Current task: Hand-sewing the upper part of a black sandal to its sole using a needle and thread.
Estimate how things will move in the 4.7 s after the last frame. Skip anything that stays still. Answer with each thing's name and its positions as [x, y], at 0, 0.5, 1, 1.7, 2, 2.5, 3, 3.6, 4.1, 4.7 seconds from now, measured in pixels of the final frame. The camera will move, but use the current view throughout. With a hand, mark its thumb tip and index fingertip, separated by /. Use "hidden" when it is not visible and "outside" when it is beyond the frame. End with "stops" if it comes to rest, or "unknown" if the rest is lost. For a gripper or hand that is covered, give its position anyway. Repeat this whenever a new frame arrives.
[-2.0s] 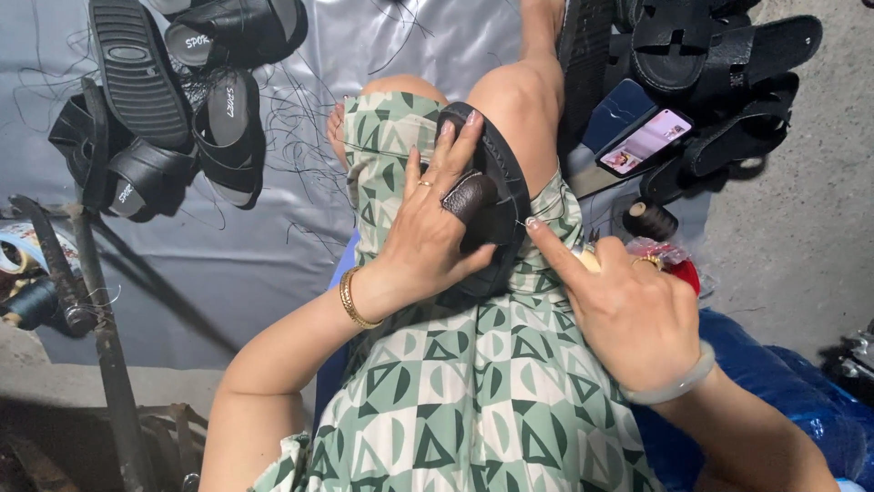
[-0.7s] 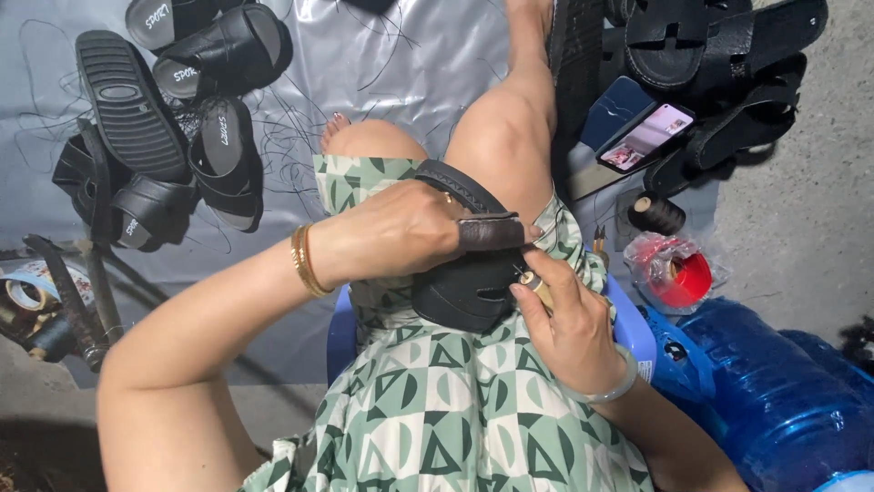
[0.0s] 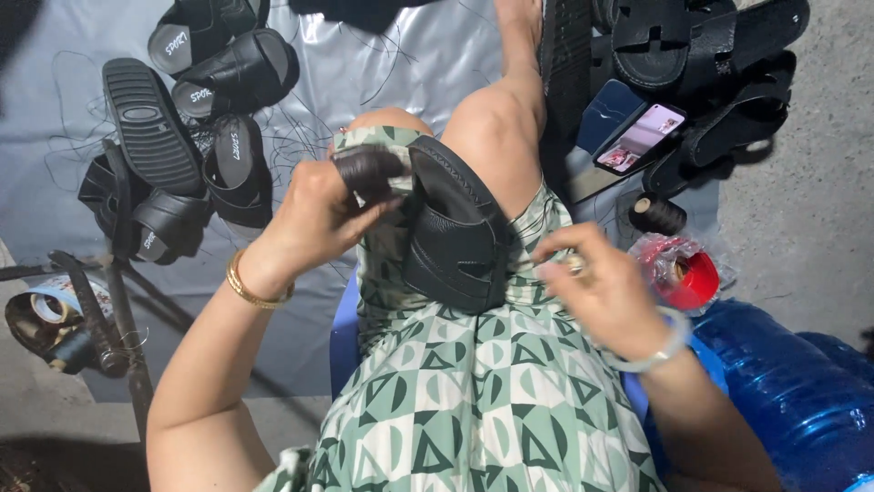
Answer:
wooden-handled sewing awl: [575, 265] [582, 256] [670, 307] [568, 273] [626, 235] [576, 253] [562, 252] [556, 249] [546, 259] [540, 263]
thin black thread: [522, 254] [515, 230] hidden hidden hidden hidden hidden hidden hidden hidden
left hand: [396, 199]/[396, 192] [392, 196]/[392, 197] [331, 142]/[324, 137] [258, 52]/[256, 99] [252, 122]/[239, 119] [469, 271]/[450, 227] [463, 267]/[441, 236] [485, 269]/[463, 221] [465, 274]/[447, 202] [448, 228]/[447, 234]
right hand: [560, 262]/[550, 245] [555, 248]/[527, 245] [714, 217]/[735, 225] [597, 211]/[594, 244] [619, 185]/[617, 180] [554, 265]/[522, 238] [540, 265]/[509, 238] [561, 271]/[508, 237] [518, 270]/[515, 241] [527, 268]/[511, 236]

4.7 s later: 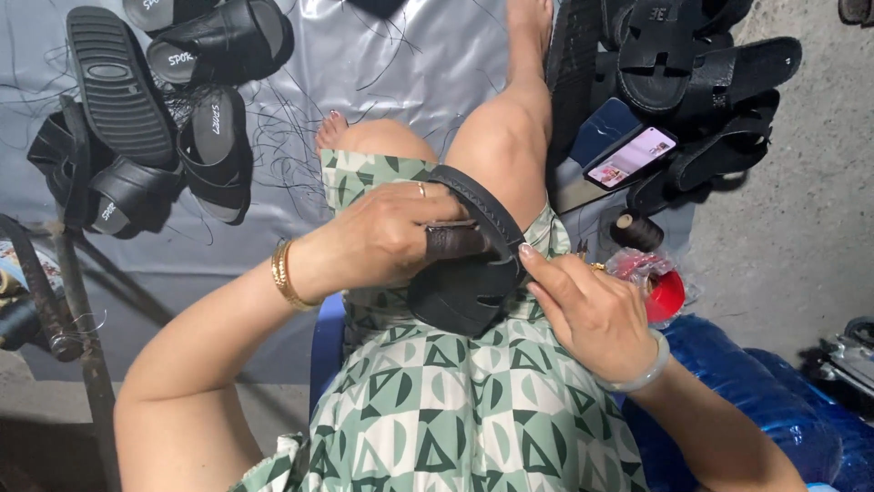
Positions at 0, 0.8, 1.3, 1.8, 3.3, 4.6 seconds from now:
black slide sandal: [467, 256] [462, 247] [462, 243] [462, 243] [462, 243] [481, 235]
wooden-handled sewing awl: [553, 284] [673, 280] [581, 273] [593, 262] [570, 274] [569, 280]
left hand: [477, 249]/[474, 255] [469, 237]/[511, 226] [404, 226]/[402, 219] [371, 193]/[368, 197] [241, 110]/[255, 146] [482, 285]/[471, 248]
right hand: [538, 288]/[526, 254] [650, 278]/[620, 232] [558, 263]/[543, 260] [572, 249]/[561, 243] [550, 263]/[543, 251] [558, 294]/[526, 255]

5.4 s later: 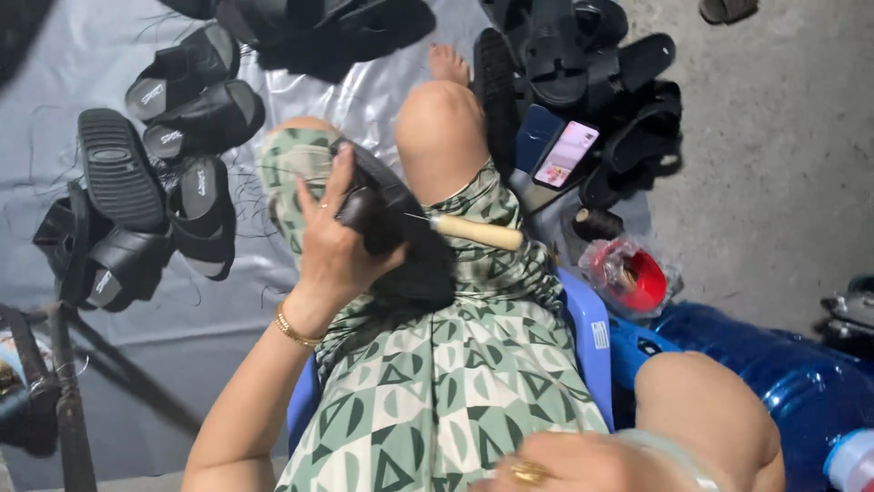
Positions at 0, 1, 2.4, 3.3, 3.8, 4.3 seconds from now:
black slide sandal: [400, 230] [388, 151] [401, 185] [397, 190] [390, 170] [396, 189]
wooden-handled sewing awl: [471, 230] [464, 216] [494, 227] [467, 224] stops
left hand: [404, 241]/[381, 198] [349, 148]/[359, 161] [397, 183]/[389, 167] [337, 147]/[332, 159] [369, 142]/[373, 142] [378, 150]/[391, 149]
right hand: [542, 342]/[542, 310] [448, 210]/[436, 169] [486, 231]/[442, 192] [444, 221]/[448, 188] stops

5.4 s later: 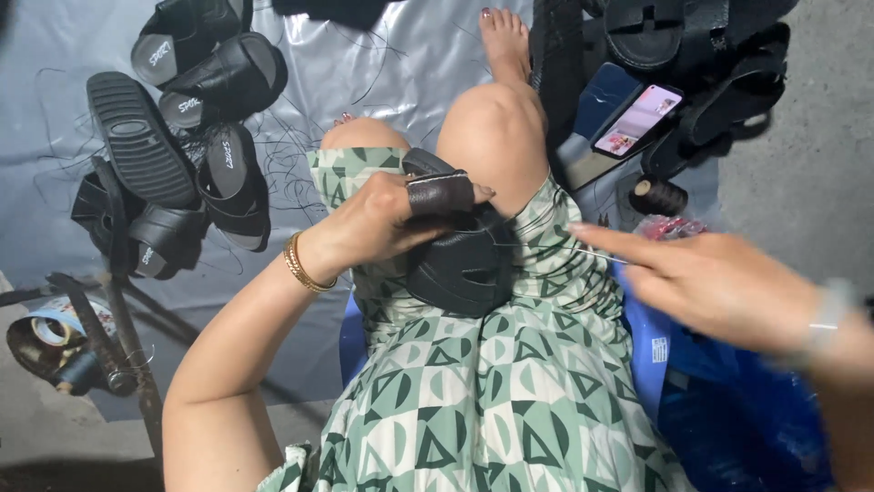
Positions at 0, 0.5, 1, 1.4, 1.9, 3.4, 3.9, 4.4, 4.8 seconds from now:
black slide sandal: [459, 239] [462, 237] [462, 237] [462, 237] [462, 237] [473, 229] [473, 230] [471, 221] [454, 244]
wooden-handled sewing awl: [635, 265] [592, 253] [580, 250] [557, 269] hidden [583, 244] [584, 252] [565, 243] [552, 265]
thin black thread: hidden [529, 249] [522, 220] [520, 225] hidden hidden hidden hidden hidden
left hand: [455, 231]/[483, 189] [401, 211]/[399, 192] [412, 224]/[396, 220] [389, 187]/[377, 192] [235, 134]/[262, 136] [503, 271]/[464, 226] [503, 274]/[466, 227] [505, 269]/[466, 224] [456, 263]/[431, 209]
right hand: [628, 270]/[582, 227] [568, 263]/[563, 241] [560, 237]/[534, 230] [536, 250]/[523, 243] unknown

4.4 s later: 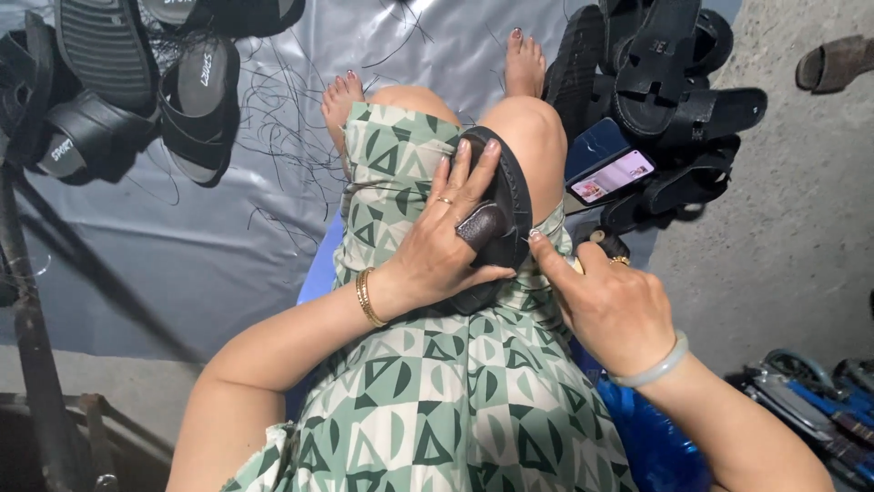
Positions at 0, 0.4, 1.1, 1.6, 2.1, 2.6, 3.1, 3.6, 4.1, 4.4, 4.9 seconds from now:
black slide sandal: [496, 219] [484, 236] [482, 223] [484, 232] [489, 232] [489, 232] [489, 232] [489, 232] [495, 230] stops
wooden-handled sewing awl: [575, 264] [564, 280] [566, 268] [616, 274] [625, 267] [569, 277] [589, 280] [614, 284] [604, 280] [599, 283] [550, 264]
thin black thread: hidden hidden hidden hidden [570, 255] [552, 235] [569, 234] [591, 234] hidden hidden hidden
left hand: [523, 272]/[494, 220] [484, 255]/[484, 195] [485, 188]/[518, 211] [486, 210]/[535, 218] [478, 186]/[465, 179] [447, 197]/[435, 199] [327, 112]/[343, 124] [374, 8]/[347, 53] [501, 274]/[492, 216] [510, 268]/[495, 228] [508, 258]/[497, 229]
right hand: [562, 268]/[535, 238] [544, 282]/[550, 244] [537, 262]/[535, 237] [586, 279]/[564, 236] [593, 263]/[589, 250] [553, 247]/[551, 251] [688, 224]/[689, 198] [621, 237]/[621, 260] [571, 284]/[560, 250] [563, 289]/[552, 252] [541, 267]/[546, 262]

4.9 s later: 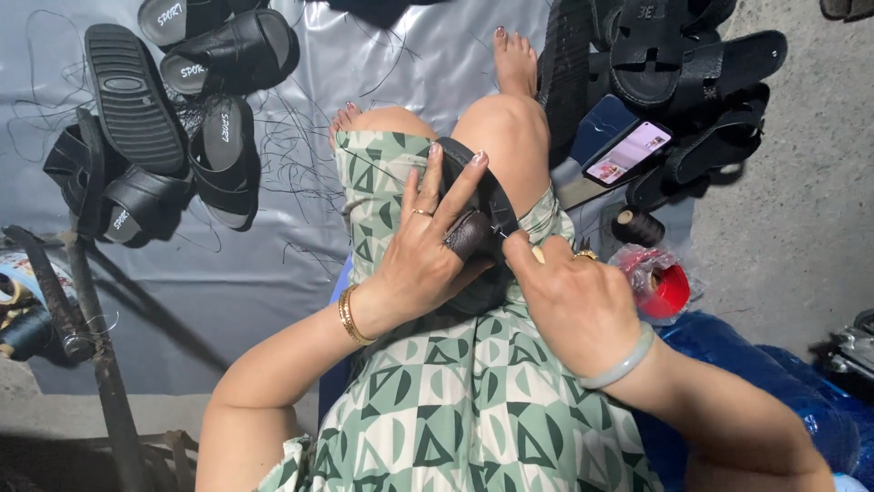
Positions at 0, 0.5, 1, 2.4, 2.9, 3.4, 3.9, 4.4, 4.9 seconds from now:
wooden-handled sewing awl: [537, 254] [545, 271] [539, 264] [612, 264] [589, 263] [799, 276] [633, 253] [681, 204] [600, 251]
thin black thread: hidden hidden hidden [546, 249] [537, 228] [540, 229] [544, 229] hidden hidden
left hand: [494, 255]/[476, 228] [433, 272]/[434, 267] [477, 220]/[465, 213] [407, 177]/[400, 177] [411, 181]/[405, 187] [275, 105]/[269, 111] [205, 25]/[224, 64] [268, 158]/[232, 124] [517, 286]/[476, 173]
right hand: [529, 259]/[531, 253] [528, 275]/[534, 238] [522, 262]/[521, 226] [588, 261]/[579, 248] [562, 240]/[551, 235] [851, 250]/[836, 252] [588, 245]/[591, 261] [648, 205]/[657, 168] [574, 268]/[543, 235]

